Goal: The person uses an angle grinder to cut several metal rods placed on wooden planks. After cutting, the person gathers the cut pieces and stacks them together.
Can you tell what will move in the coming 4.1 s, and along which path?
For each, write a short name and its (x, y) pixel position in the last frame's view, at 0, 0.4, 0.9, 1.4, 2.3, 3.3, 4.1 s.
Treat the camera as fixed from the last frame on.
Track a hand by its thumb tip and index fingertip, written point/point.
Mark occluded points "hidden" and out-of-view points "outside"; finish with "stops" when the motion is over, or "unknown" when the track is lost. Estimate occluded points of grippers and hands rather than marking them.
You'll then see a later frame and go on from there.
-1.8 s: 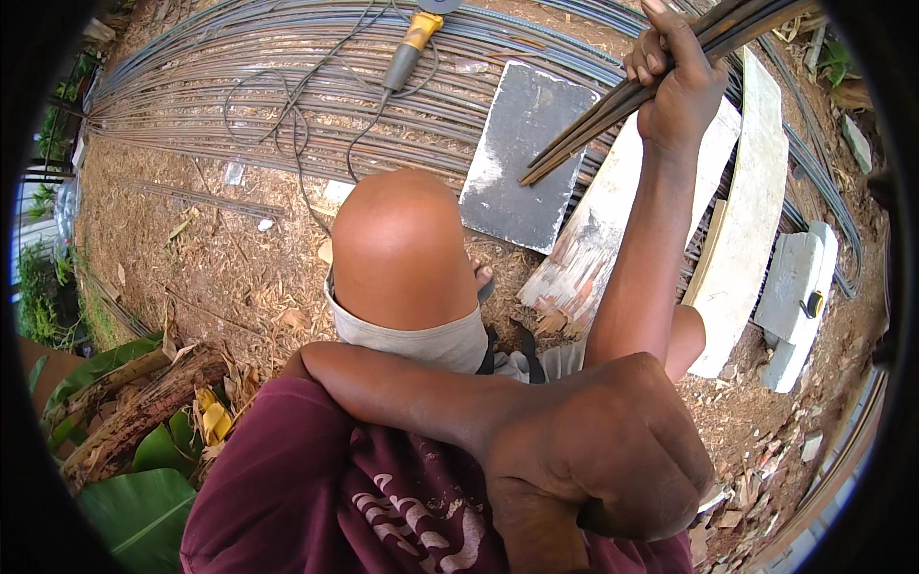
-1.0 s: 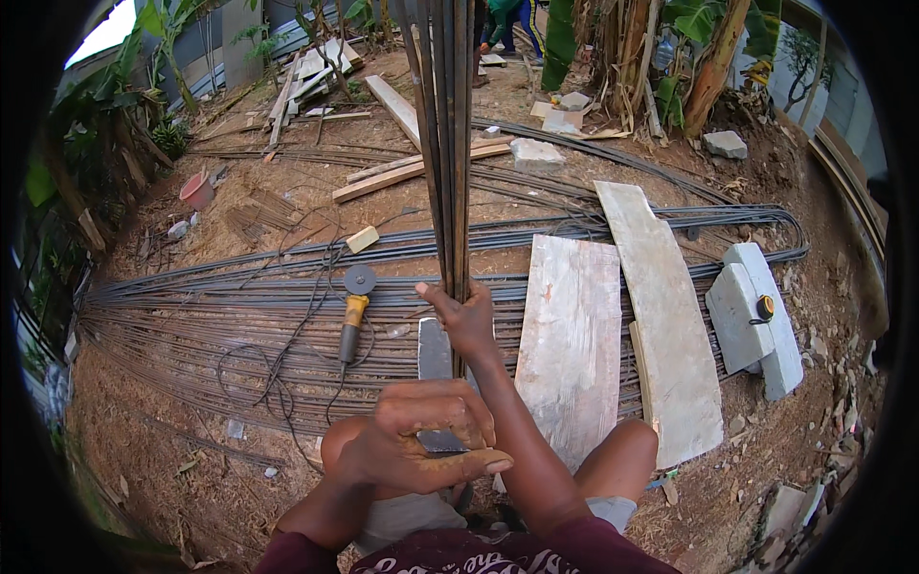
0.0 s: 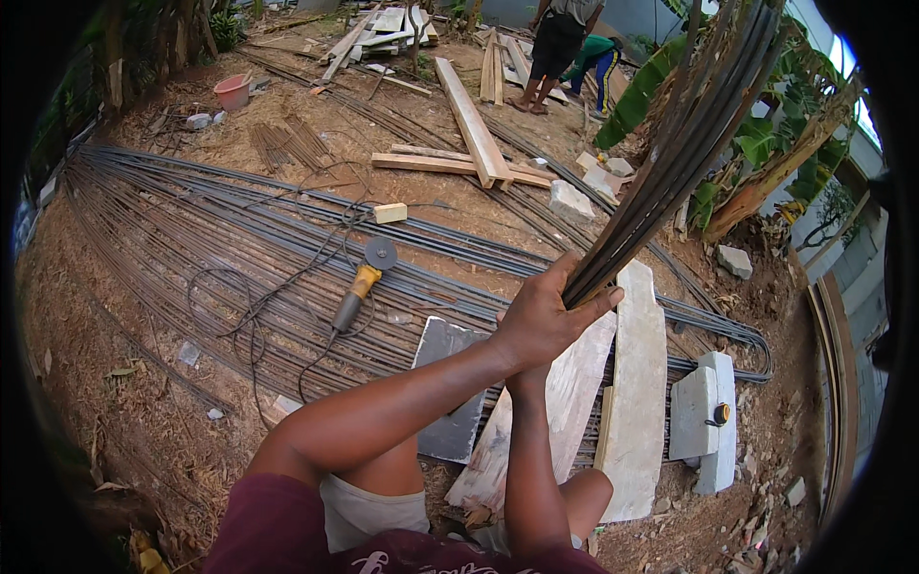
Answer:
bundle of cut metal rods: (610, 251) (619, 261) (610, 262) (584, 261) (566, 243) (572, 242) (578, 244)
left hand: (616, 300)/(602, 267) (624, 300)/(598, 292) (627, 300)/(603, 302) (615, 299)/(583, 315) (566, 259)/(576, 280) (571, 260)/(572, 286) (582, 266)/(579, 281)
right hand: (498, 317)/(518, 303) (506, 328)/(532, 306) (504, 326)/(521, 308) (494, 326)/(509, 310) (498, 317)/(503, 311) stops

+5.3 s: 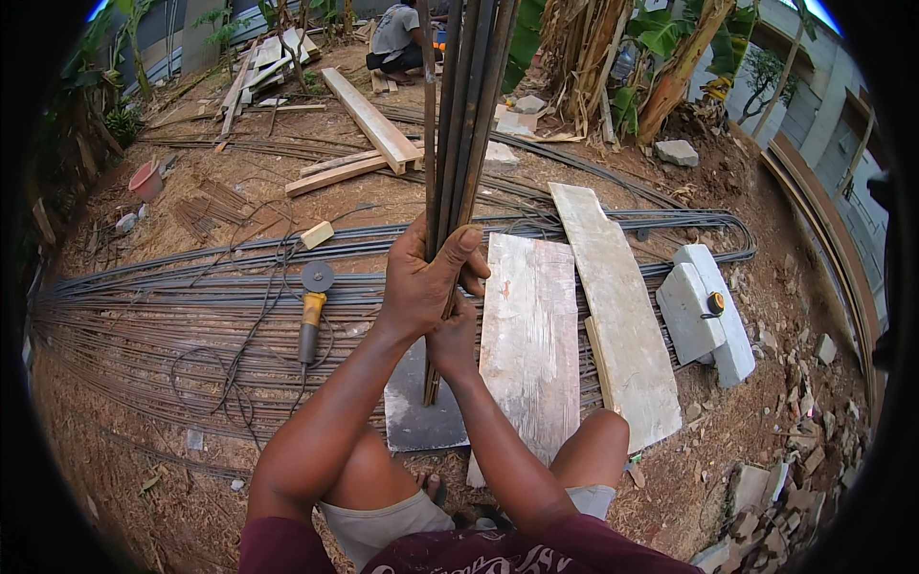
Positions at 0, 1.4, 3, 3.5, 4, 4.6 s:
bundle of cut metal rods: (452, 201) (406, 207) (578, 335) (649, 469) (674, 547) outside
left hand: (473, 230)/(470, 235) (464, 230)/(441, 274) (482, 176)/(477, 209) (695, 387)/(674, 424) (704, 554)/(686, 553) (565, 391)/(552, 387)
right hand: (418, 298)/(419, 292) (390, 329)/(398, 316) (590, 379)/(601, 377) (612, 536)/(617, 533) outside outside

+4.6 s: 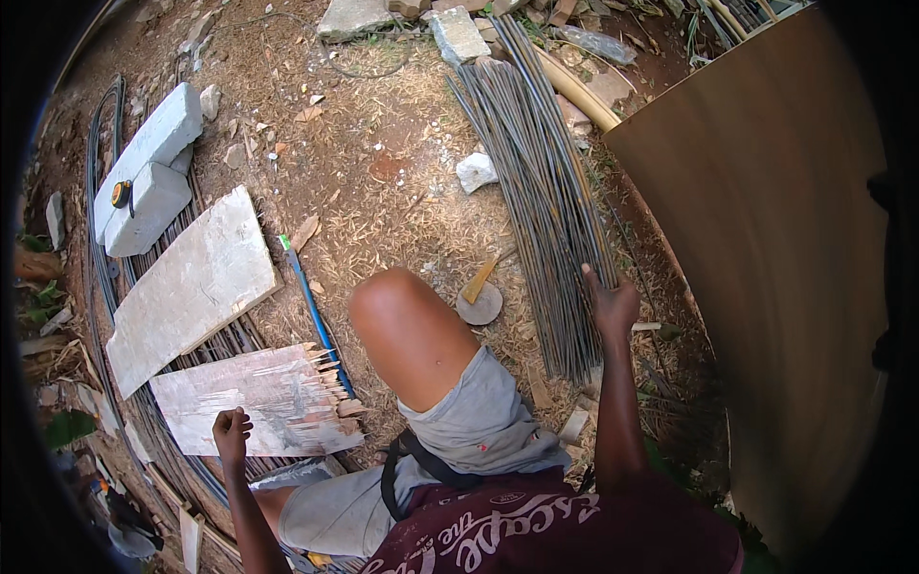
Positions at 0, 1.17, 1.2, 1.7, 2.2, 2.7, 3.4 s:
left hand: (238, 406)/(242, 416) (288, 503)/(281, 500) (293, 506)/(285, 503) (357, 526)/(337, 517) (354, 518)/(337, 508) (354, 520)/(342, 513) outside/(367, 571)
right hand: (585, 270)/(616, 276) (558, 260)/(584, 257) (557, 261)/(583, 258) (568, 252)/(593, 249) (554, 212)/(569, 206) (345, 233)/(358, 218) (377, 361)/(373, 356)

